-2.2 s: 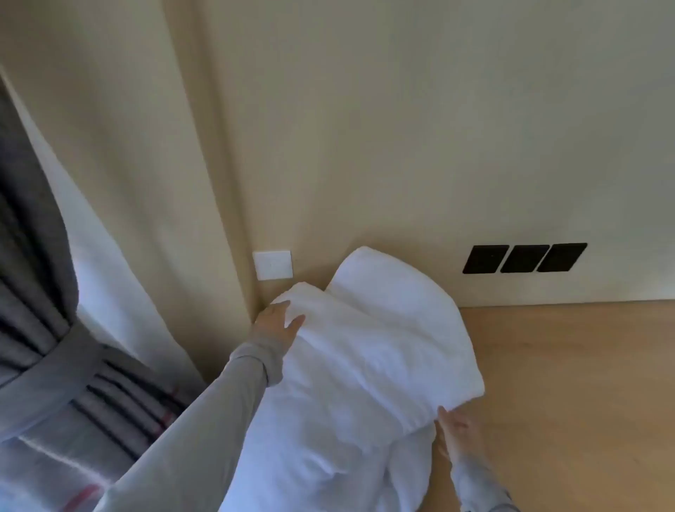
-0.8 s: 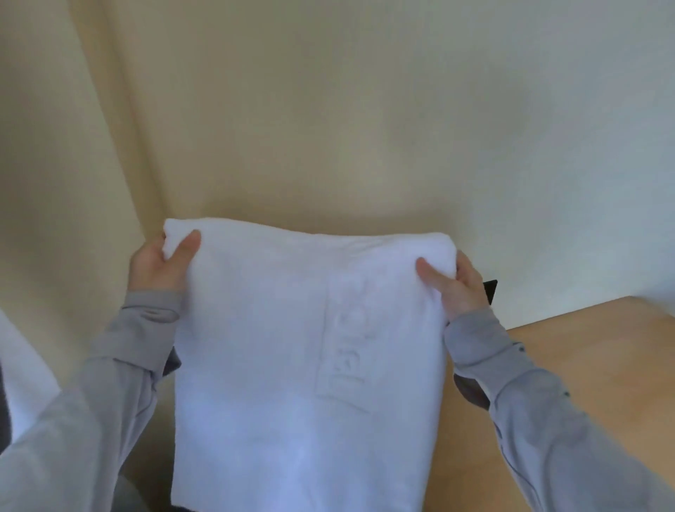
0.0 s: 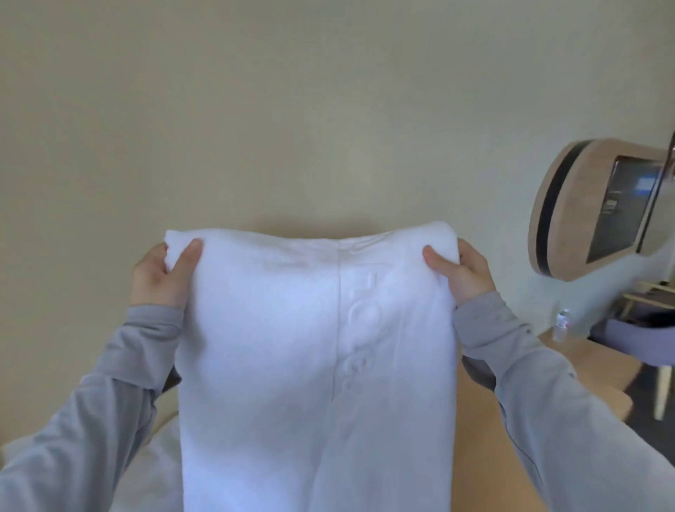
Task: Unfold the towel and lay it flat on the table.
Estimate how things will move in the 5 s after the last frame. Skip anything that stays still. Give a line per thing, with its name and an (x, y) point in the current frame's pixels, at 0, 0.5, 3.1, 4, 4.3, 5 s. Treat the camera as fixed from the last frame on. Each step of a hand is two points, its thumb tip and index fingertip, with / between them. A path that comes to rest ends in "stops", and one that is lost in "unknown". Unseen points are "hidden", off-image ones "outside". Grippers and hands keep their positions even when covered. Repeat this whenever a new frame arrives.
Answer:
white towel with embossed hotel logo: (319, 380) (474, 375) (488, 419) (479, 422) (471, 440) (454, 456)
left hand: (193, 241)/(175, 267) (358, 250)/(340, 271) (450, 484)/(417, 493) outside (418, 499)/(419, 509) (419, 502)/(424, 502)
right hand: (423, 248)/(429, 243) (554, 265)/(561, 263) (563, 399)/(569, 409) (463, 397)/(454, 388) (388, 417)/(379, 414) (363, 438)/(358, 436)

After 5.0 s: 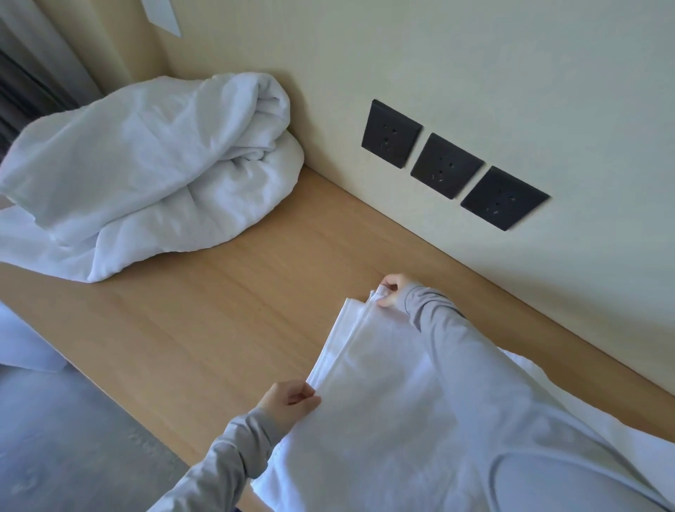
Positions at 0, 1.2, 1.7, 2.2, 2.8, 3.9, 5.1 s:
white towel with embossed hotel logo: (432, 443) (414, 450) (443, 430) (417, 420) (398, 416) (396, 428) (630, 193)
left hand: (318, 401)/(314, 408) (280, 473)/(258, 484) (284, 422)/(261, 435) (282, 392)/(265, 404) (254, 427)/(230, 439) (245, 436)/(230, 449) unknown
right hand: (377, 300)/(379, 294) (349, 306)/(355, 293) (418, 251)/(420, 257) (370, 269)/(376, 266) (346, 271)/(351, 268) (331, 284)/(344, 270) unknown

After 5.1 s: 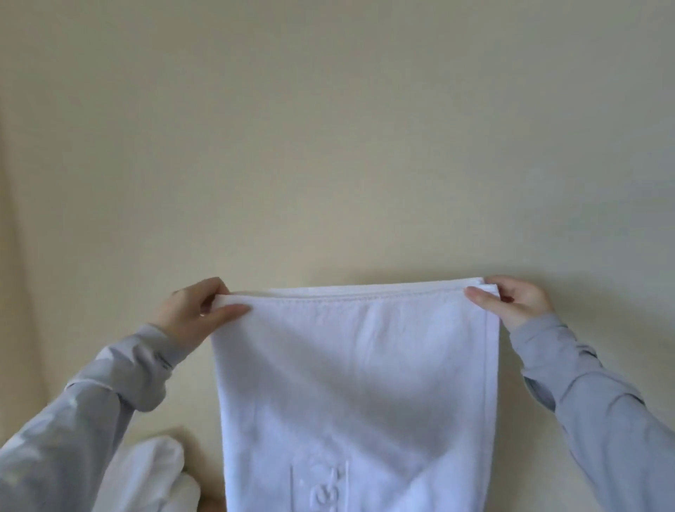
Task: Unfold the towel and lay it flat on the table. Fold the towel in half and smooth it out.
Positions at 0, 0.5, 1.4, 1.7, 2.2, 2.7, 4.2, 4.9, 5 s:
white towel with embossed hotel logo: (356, 433) (412, 318) (512, 383) outside outside outside outside outside outside
left hand: (244, 309)/(222, 312) (249, 115)/(246, 118) (347, 162)/(327, 174) (596, 178)/(510, 197) (570, 505)/(520, 492) outside outside outside outside
right hand: (462, 290)/(470, 286) (623, 142)/(670, 165) outside outside (601, 231)/(609, 226) outside outside outside outside

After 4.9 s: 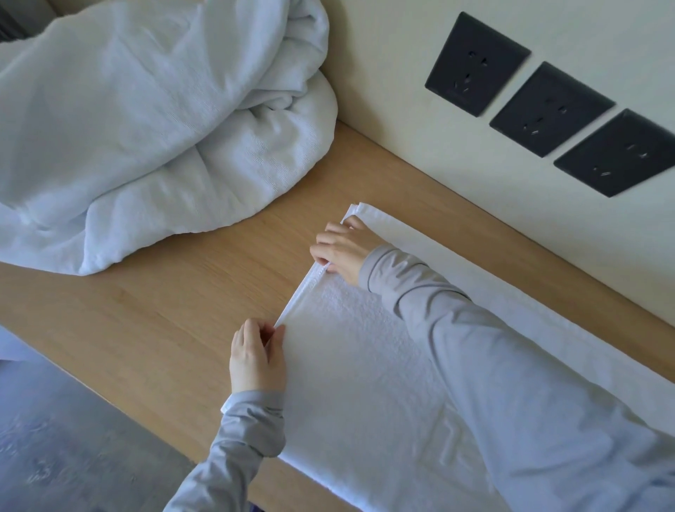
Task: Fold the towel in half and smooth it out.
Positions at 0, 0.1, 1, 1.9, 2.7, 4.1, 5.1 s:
white towel with embossed hotel logo: (422, 401) (420, 401) (496, 408) (496, 408) (496, 408) (520, 427) (500, 415)
left hand: (274, 331)/(272, 335) (271, 330)/(269, 334) (328, 338)/(308, 299) (415, 388)/(400, 342) (535, 439)/(513, 386) (532, 438)/(516, 383) (530, 437)/(513, 384)
right hand: (330, 257)/(324, 260) (338, 256)/(326, 260) (368, 328)/(380, 284) (417, 411)/(420, 373) (533, 447)/(531, 404) outside outside

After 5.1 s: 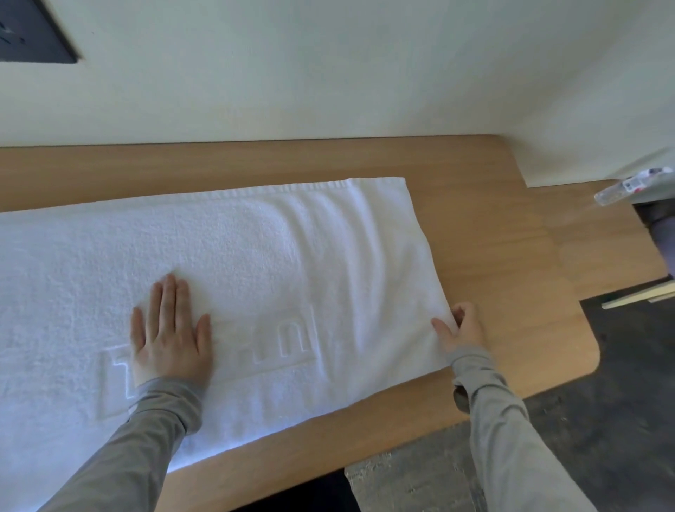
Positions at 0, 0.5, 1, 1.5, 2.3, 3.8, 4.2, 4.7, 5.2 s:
left hand: (203, 315)/(177, 284) (203, 315)/(178, 284) (203, 316)/(177, 284) (204, 315)/(178, 283) (202, 316)/(178, 285) (296, 271)/(264, 255) stops
right hand: (434, 321)/(450, 314) (440, 328)/(454, 338) (448, 333)/(459, 344) (453, 346)/(462, 346) (405, 300)/(418, 272) (412, 183)/(415, 173) (401, 186)/(405, 182) (402, 183)/(405, 169) (405, 213)/(408, 189)

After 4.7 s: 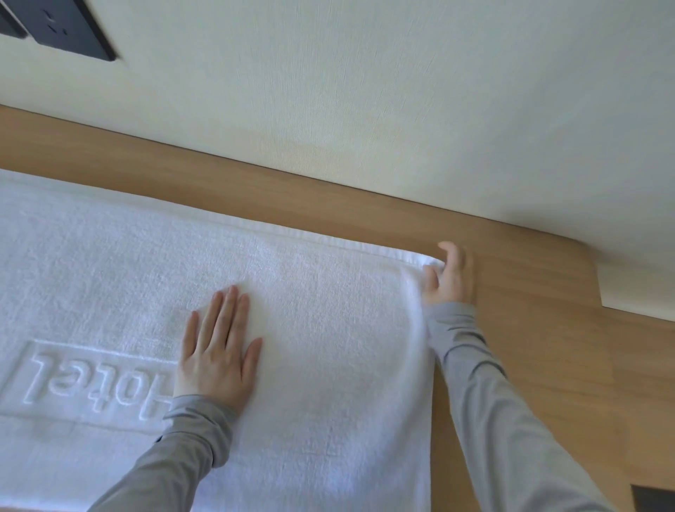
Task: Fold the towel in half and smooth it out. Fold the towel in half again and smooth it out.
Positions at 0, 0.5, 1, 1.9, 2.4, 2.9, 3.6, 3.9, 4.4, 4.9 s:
white towel with embossed hotel logo: (137, 338) (158, 333) (158, 333) (158, 333) (158, 333) (184, 353) (131, 348) (99, 352) outside (53, 329)
left hand: (254, 334)/(239, 296) (256, 334)/(240, 296) (256, 337)/(239, 296) (280, 421)/(241, 387) (348, 486)/(323, 506) (377, 505)/outside outside outside outside outside
right hand: (428, 268)/(438, 252) (418, 304)/(434, 277) (418, 454)/(452, 424) (416, 345)/(422, 305) (413, 256)/(417, 248) (410, 258)/(414, 241) (304, 188)/(280, 153) (97, 78)/(130, 96) outside outside

